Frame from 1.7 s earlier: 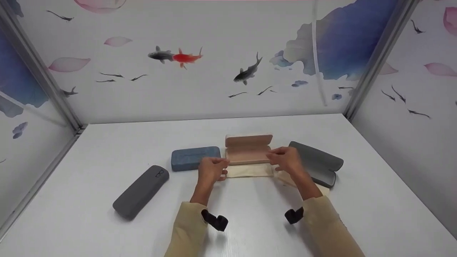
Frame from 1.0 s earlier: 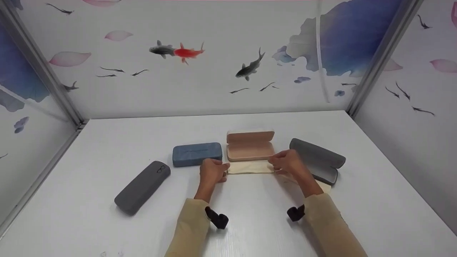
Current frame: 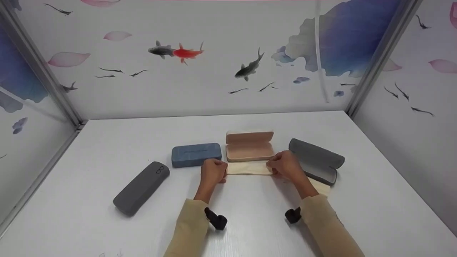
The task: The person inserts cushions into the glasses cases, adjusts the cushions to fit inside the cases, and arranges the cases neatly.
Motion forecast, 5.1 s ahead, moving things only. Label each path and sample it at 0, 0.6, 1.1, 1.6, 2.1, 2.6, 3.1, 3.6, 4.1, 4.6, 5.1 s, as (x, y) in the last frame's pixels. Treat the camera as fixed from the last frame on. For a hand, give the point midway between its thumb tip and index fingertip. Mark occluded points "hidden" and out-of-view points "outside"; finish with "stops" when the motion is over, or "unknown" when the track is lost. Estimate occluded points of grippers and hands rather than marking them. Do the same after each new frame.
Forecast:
cream folded cloth cushion: (249, 168) (250, 168) (246, 161) (245, 160) (248, 157) (252, 149) stops
left hand: (230, 166) (234, 166) (230, 159) (228, 158) (231, 156) (235, 147) (235, 145) (234, 146) (234, 147) (229, 136) (233, 134)
right hand: (271, 165) (270, 162) (267, 155) (267, 155) (271, 152) (275, 143) (272, 143) (273, 143) (273, 144) (277, 134) (274, 128)

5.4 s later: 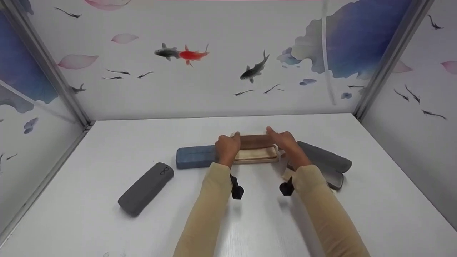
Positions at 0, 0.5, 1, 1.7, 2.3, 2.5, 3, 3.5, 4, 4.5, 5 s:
left hand: (240, 139) (240, 138) (237, 138) (242, 145) (243, 148) (242, 148) (241, 150) stops
right hand: (277, 134) (278, 134) (277, 136) (278, 141) (277, 143) (275, 145) (275, 148) (273, 151) stops

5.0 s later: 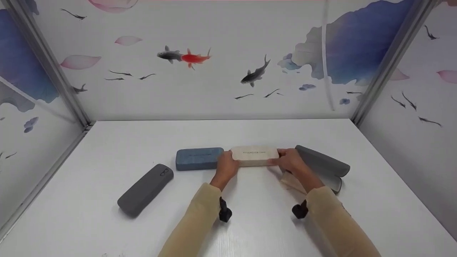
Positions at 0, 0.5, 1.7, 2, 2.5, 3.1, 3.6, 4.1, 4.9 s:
cream folded cloth cushion: (297, 183) (297, 183) (297, 183) (313, 192) (313, 193) (313, 172) (317, 170) (317, 170) (316, 174)
left hand: (241, 156) (253, 149) (283, 168) (288, 174) (287, 176) (290, 159) (294, 158) (296, 159) (295, 162)
right hand: (274, 155) (291, 155) (335, 199) (334, 201) (333, 200) (334, 180) (340, 176) (343, 178) (341, 180)

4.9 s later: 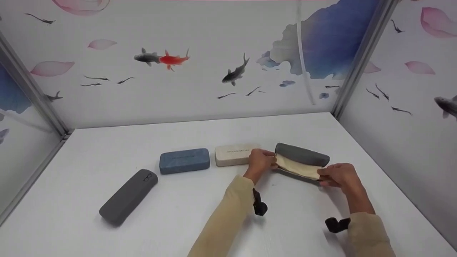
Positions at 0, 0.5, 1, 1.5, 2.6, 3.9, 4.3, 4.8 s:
left hand: (279, 158) (273, 150) (277, 144) (285, 148) (282, 151) (281, 160) stops
right hand: (322, 172) (330, 160) (332, 152) (327, 157) (321, 167) (319, 171) stops

